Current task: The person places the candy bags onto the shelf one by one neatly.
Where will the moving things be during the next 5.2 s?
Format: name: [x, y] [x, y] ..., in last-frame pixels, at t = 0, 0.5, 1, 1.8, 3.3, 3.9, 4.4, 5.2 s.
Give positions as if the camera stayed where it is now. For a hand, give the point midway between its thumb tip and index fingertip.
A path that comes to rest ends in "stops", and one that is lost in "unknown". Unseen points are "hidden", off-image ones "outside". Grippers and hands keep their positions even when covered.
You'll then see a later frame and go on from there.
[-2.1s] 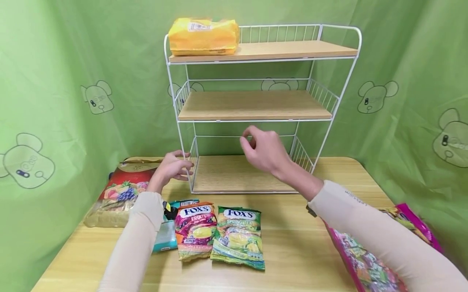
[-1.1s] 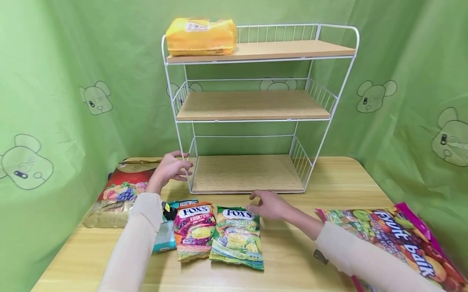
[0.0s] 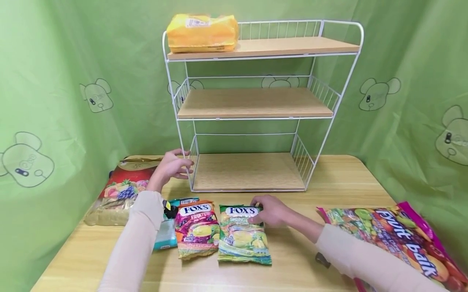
green Fox's candy bag: [243, 234] [253, 222] [254, 220] [255, 220] [255, 217] [255, 215] [256, 212] [262, 183]
right hand: [261, 213] [268, 200] [270, 197] [276, 213] [275, 203] [274, 199] [274, 195] [282, 169]

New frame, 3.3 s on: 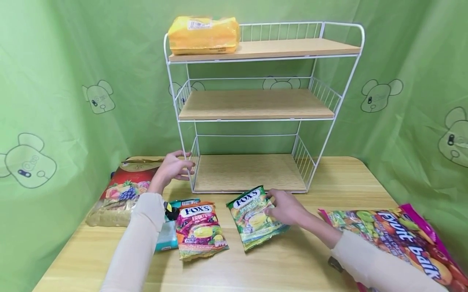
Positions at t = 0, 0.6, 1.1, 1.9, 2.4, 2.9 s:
green Fox's candy bag: [256, 218] [256, 216] [257, 214] [263, 185] [272, 152] [279, 116]
right hand: [276, 204] [275, 201] [275, 197] [283, 171] [293, 136] [300, 99]

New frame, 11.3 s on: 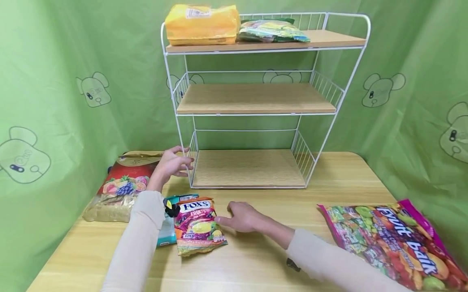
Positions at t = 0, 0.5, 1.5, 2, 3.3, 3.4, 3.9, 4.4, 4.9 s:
red and purple Fox's Fruits candy bag: [199, 226] [198, 226] [211, 224] [231, 220] [238, 217] stops
right hand: [234, 215] [220, 222] [234, 214] [255, 212] [262, 211] stops

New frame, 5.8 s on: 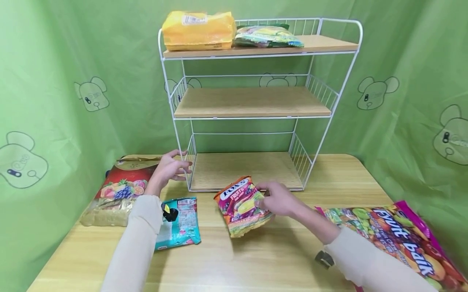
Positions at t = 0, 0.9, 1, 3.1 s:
red and purple Fox's Fruits candy bag: [242, 206] [266, 146] [265, 142] hidden
right hand: [265, 197] [292, 133] [293, 128] unknown

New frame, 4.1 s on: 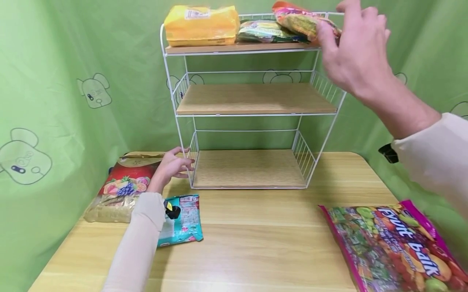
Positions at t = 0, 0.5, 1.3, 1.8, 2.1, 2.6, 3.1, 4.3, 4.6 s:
red and purple Fox's Fruits candy bag: [306, 24] [303, 23] [292, 20] [293, 20] [294, 20] [294, 20] [296, 21] [300, 24] [300, 24]
right hand: [342, 19] [331, 41] [323, 47] [319, 48] [321, 49] [318, 49] [324, 47] [285, 107] [277, 124]

